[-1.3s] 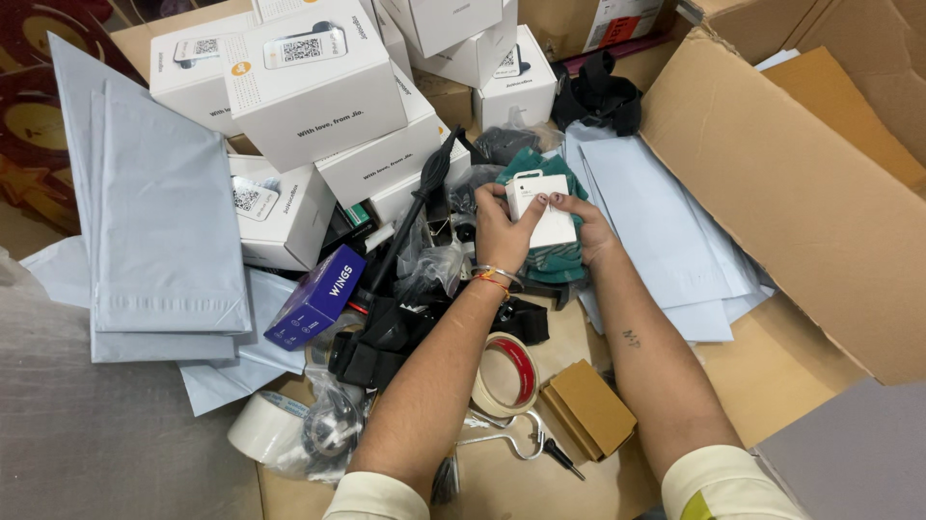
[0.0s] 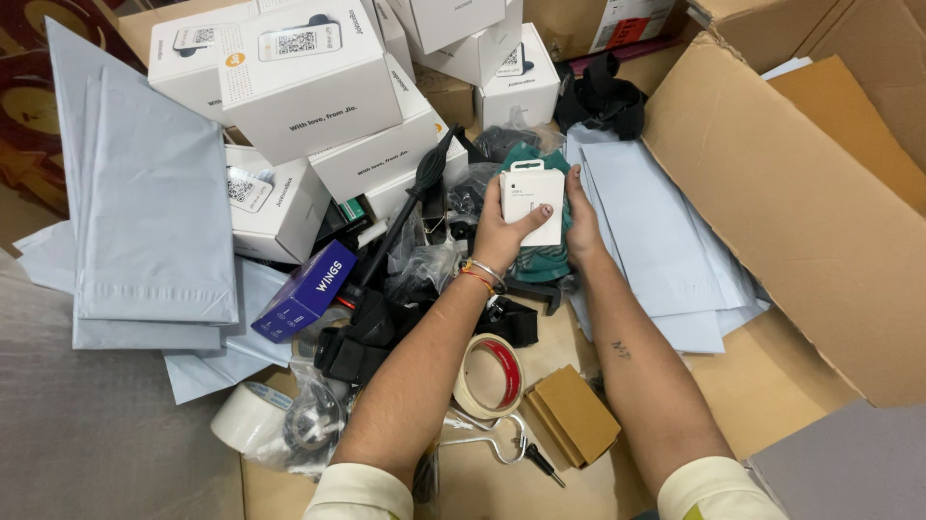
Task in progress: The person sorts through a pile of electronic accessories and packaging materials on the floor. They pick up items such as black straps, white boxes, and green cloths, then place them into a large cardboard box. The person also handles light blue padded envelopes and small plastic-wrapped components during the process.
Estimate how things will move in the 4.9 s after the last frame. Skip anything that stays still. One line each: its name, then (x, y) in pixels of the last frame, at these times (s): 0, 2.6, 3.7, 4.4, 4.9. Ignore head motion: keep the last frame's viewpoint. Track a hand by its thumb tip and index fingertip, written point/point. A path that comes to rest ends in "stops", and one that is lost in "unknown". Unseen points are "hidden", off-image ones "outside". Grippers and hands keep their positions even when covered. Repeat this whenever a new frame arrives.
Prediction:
small white charger box: (532, 207) (534, 170) (496, 206) (516, 219) (521, 207)
green striped cloth: (543, 248) (547, 213) (528, 252) (536, 271) (538, 263)
left hand: (548, 210)/(521, 176) (547, 164)/(517, 160) (507, 203)/(483, 199) (518, 210)/(511, 206) (519, 202)/(507, 195)

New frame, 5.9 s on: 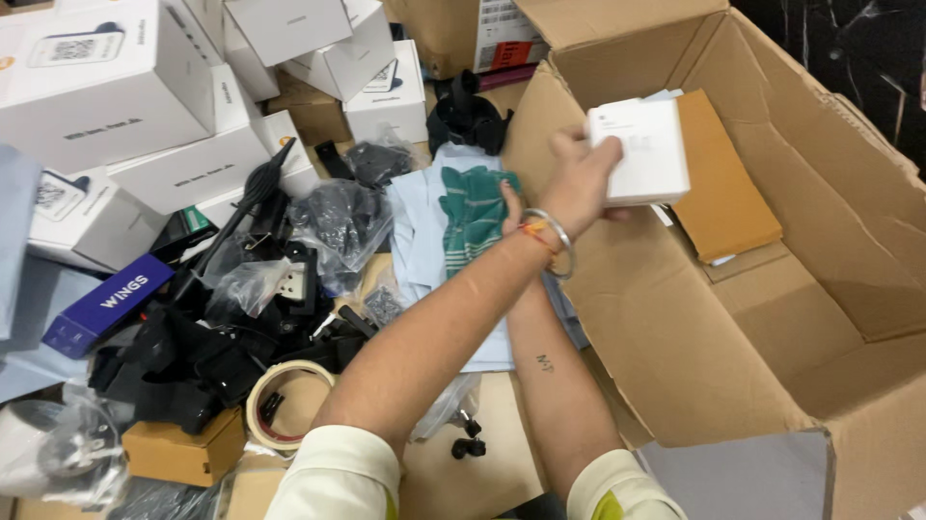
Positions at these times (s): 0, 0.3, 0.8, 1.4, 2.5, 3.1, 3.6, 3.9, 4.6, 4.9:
small white charger box: (639, 150) (693, 213) stops
green striped cloth: (475, 214) (474, 203) (467, 218) (450, 208) (457, 207) (459, 204) (457, 202) (474, 188) (428, 193) (422, 196)
small white charger box: hidden hidden hidden hidden hidden hidden hidden (329, 244) (357, 223) (370, 213)
large clear bag of black parts: (340, 224) (340, 224) (340, 224) (340, 224) (340, 224) (340, 224) (353, 216) (359, 184) (298, 162) (298, 162)
left hand: (616, 139)/(586, 126) (614, 136)/(577, 103) (353, 212)/(351, 201) (426, 283)/(424, 247) (430, 260)/(432, 231) (498, 385)/(507, 374) (388, 255)/(347, 234) (398, 242)/(398, 200) (371, 250)/(351, 228) (365, 245)/(357, 215)
right hand: (510, 185)/(493, 181) (518, 190)/(506, 180) (476, 197)/(497, 172) (449, 214)/(457, 169) (455, 213)/(468, 172) (456, 212)/(471, 171) (455, 207)/(467, 167) (470, 195)/(493, 155) (435, 210)/(435, 175) (430, 221)/(433, 174)

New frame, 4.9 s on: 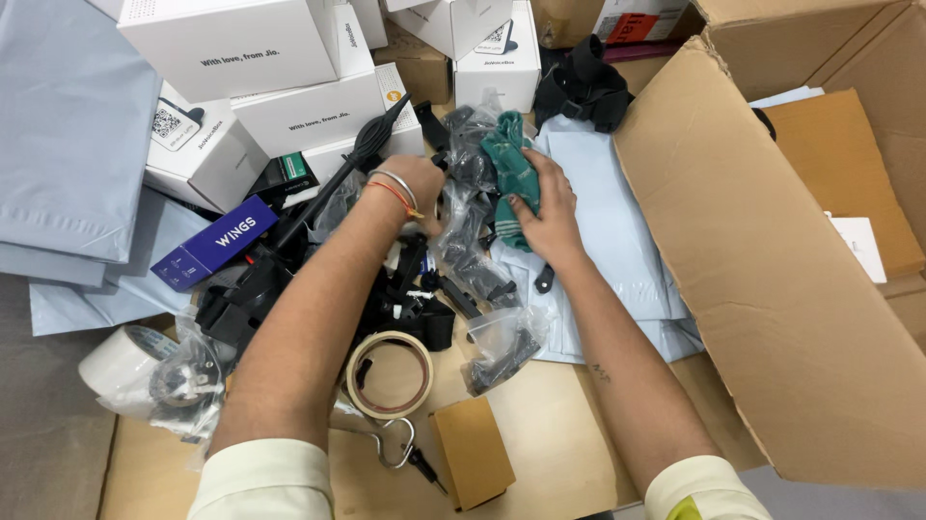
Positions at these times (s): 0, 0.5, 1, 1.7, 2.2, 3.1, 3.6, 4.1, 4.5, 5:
green striped cloth: (511, 173) (532, 142) (499, 162) (536, 167) (525, 165) (553, 152) (604, 133) (600, 210) stops
small white charger box: (453, 184) (483, 169) (480, 182) (501, 190) (516, 191) (503, 175) (493, 167) (517, 165) stops
left hand: (437, 217)/(430, 183) (453, 134)/(469, 124) (458, 152)/(494, 150) (481, 160)/(502, 160) (498, 162)/(458, 140) (517, 175)/(484, 143) (494, 162)/(461, 141) (519, 181)/(493, 159) (526, 183)/(496, 155) (528, 182)/(493, 155)
right hand: (513, 201)/(528, 151) (541, 164)/(556, 130) (501, 166)/(512, 131) (534, 164)/(542, 142) (543, 208)/(516, 177) (530, 169)/(539, 145) (551, 153)/(611, 136) (524, 191)/(532, 134) (512, 189)/(530, 141) (534, 180)/(523, 148)

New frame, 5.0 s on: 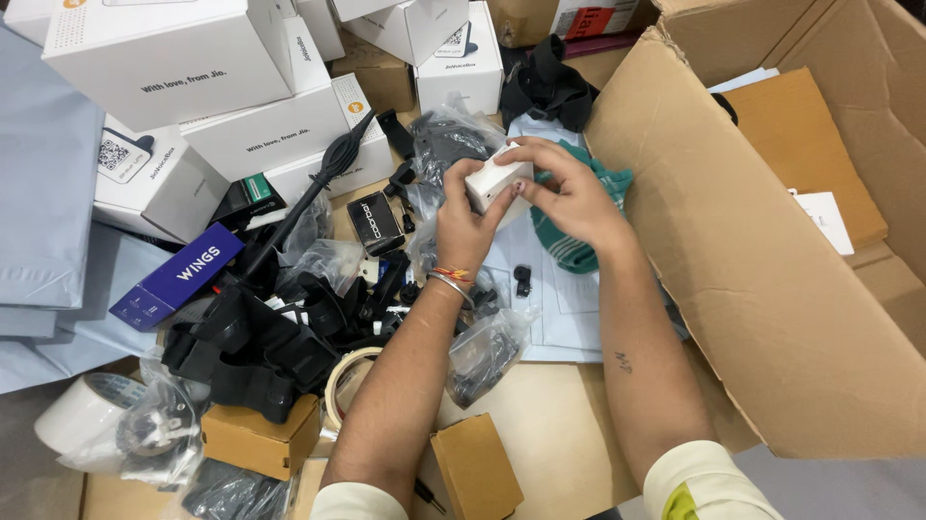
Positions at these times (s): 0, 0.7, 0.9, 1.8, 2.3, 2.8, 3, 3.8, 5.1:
small white charger box: (499, 179) (547, 145) (648, 85) (839, 187) stops
small black printed box: (375, 222) (375, 222) (375, 222) (375, 222) (375, 222) (378, 181) (436, 196) (484, 174) (474, 188)
left hand: (512, 190)/(474, 166) (490, 187)/(468, 156) (490, 189)/(468, 160) (485, 183)/(470, 164) (455, 185)/(448, 175) (405, 187)/(372, 163) (413, 160)/(430, 160) (491, 185)/(477, 150) (445, 197)/(458, 183)
right hand: (518, 188)/(504, 157) (578, 155)/(593, 128) (671, 119)/(690, 110) (518, 168)/(546, 131) (475, 218)/(476, 184) (471, 210)/(473, 174) (459, 227)/(454, 167) (497, 184)/(500, 154) (501, 209)/(475, 183)

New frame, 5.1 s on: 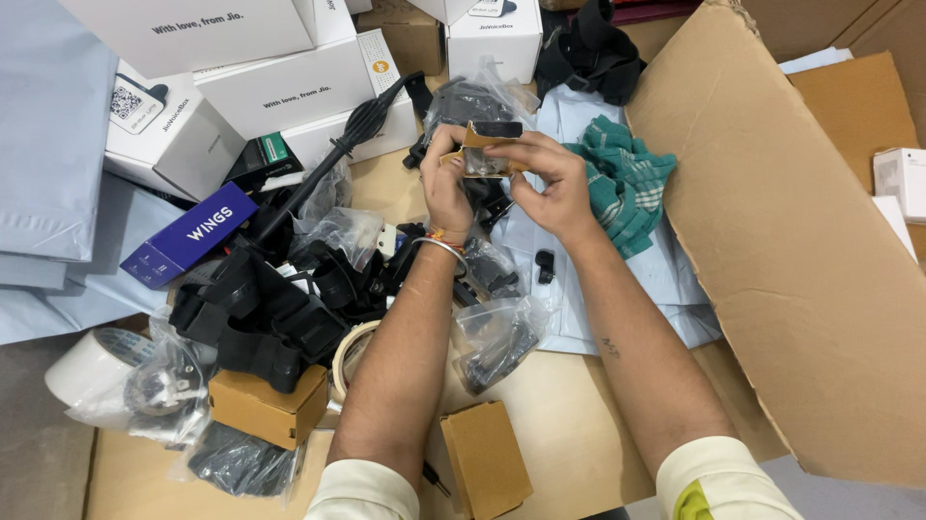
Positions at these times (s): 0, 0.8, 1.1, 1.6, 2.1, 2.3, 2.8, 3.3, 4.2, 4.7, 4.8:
small black printed box: (492, 150) (500, 137) (500, 156) (511, 164) stops
left hand: (459, 160)/(475, 146) (491, 151)/(462, 126) (489, 134)/(480, 121) (501, 139)/(484, 121) (503, 137)/(497, 109) (505, 139)/(498, 109) (510, 144)/(503, 113) (502, 142)/(497, 122) (494, 141)/(489, 135) (503, 144)/(496, 137) (501, 144)/(500, 129)
right hand: (519, 178)/(494, 146) (521, 148)/(530, 105) (525, 136)/(526, 127) (534, 122)/(536, 107) (530, 128)/(524, 120) (529, 125)/(525, 119) (531, 128)/(529, 119) (529, 137)/(525, 128) (495, 183)/(515, 139) (494, 178)/(526, 149) (498, 177)/(530, 147)

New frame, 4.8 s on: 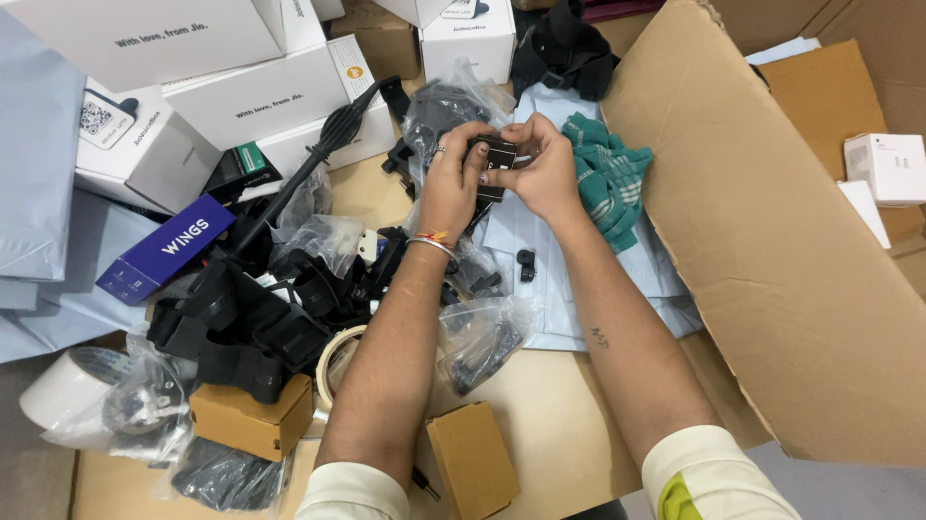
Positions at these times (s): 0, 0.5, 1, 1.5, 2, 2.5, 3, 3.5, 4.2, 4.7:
green striped cloth: (608, 179) (608, 179) (608, 179) (608, 179) (608, 179) (608, 179) (608, 179) (608, 179) (561, 166) (562, 144)
small black printed box: (493, 166) (499, 165) (497, 155) (504, 141) (566, 70) (871, 40) (803, 89) (840, 48) stops
large clear bag of black parts: (446, 116) (446, 116) (446, 116) (446, 116) (446, 116) (446, 116) (446, 116) (446, 116) (462, 107) (465, 98)
left hand: (483, 144)/(481, 130) (483, 149)/(480, 133) (487, 148)/(479, 133) (488, 142)/(483, 124) (529, 80)/(519, 63) (822, 42)/outside (789, 63)/(791, 53) (636, 104)/(649, 91) (483, 176)/(482, 118) (453, 109)/(450, 85)
right hand: (482, 177)/(512, 146) (499, 165)/(532, 149) (496, 152)/(529, 138) (497, 149)/(527, 128) (538, 95)/(567, 22) (870, 57)/(854, 62) (784, 108)/(782, 113) (666, 42)/outside (563, 193)/(532, 148) (541, 175)/(540, 127)

